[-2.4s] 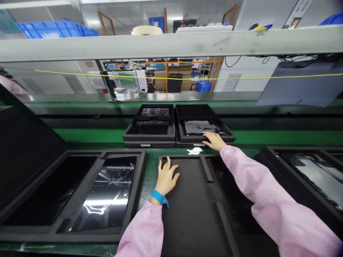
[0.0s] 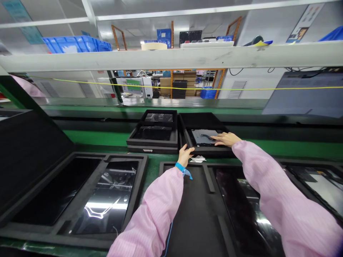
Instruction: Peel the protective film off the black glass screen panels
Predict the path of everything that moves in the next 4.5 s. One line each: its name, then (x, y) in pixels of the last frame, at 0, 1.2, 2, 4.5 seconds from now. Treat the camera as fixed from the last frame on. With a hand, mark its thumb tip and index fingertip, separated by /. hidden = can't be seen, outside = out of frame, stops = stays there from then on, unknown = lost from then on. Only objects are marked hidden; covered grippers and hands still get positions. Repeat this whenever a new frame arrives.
black foam tray: (206, 131) (213, 130) (136, 136) (152, 139)
gray-backed screen panel: (205, 137) (273, 116) (200, 141) (203, 143)
left hand: (191, 144)/(191, 144) (182, 134)/(182, 135) (103, 162)/(104, 162) unknown
right hand: (214, 144)/(212, 138) (295, 132)/(293, 126) (204, 148)/(202, 142) (179, 153)/(180, 145)

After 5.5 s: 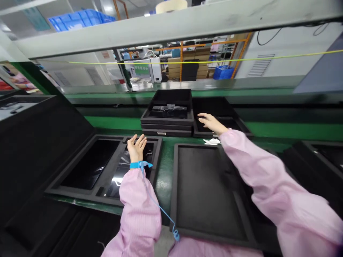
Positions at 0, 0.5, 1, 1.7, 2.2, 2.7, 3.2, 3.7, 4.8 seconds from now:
black glass screen panel: (249, 193) (265, 190) (322, 192) (291, 240) outside (294, 256) (240, 229) (243, 227) (238, 208)
clear protective film: (249, 193) (265, 190) (322, 192) (290, 235) (283, 240) (277, 244) (236, 224) (260, 194) (254, 174)
left hand: (133, 138)/(136, 135) (144, 136)/(145, 131) (241, 215)/(228, 178) (258, 230)/(236, 188) outside/(235, 191) (232, 227)/(218, 186) (188, 215)/(180, 187) (196, 193)/(189, 172) (200, 179)/(198, 166)
right hand: (199, 118)/(195, 116) (245, 198)/(244, 201) outside outside/(323, 192) unknown

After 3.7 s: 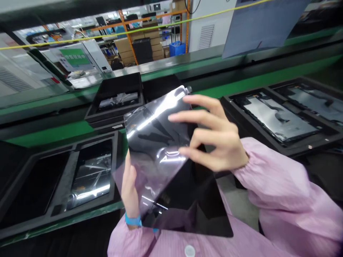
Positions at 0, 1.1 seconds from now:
black glass screen panel: (174, 175) (175, 163)
clear protective film: (154, 146) (155, 133)
left hand: (132, 167)/(126, 152) (138, 154)/(139, 145)
right hand: (180, 151)/(197, 156) (176, 118)/(192, 128)

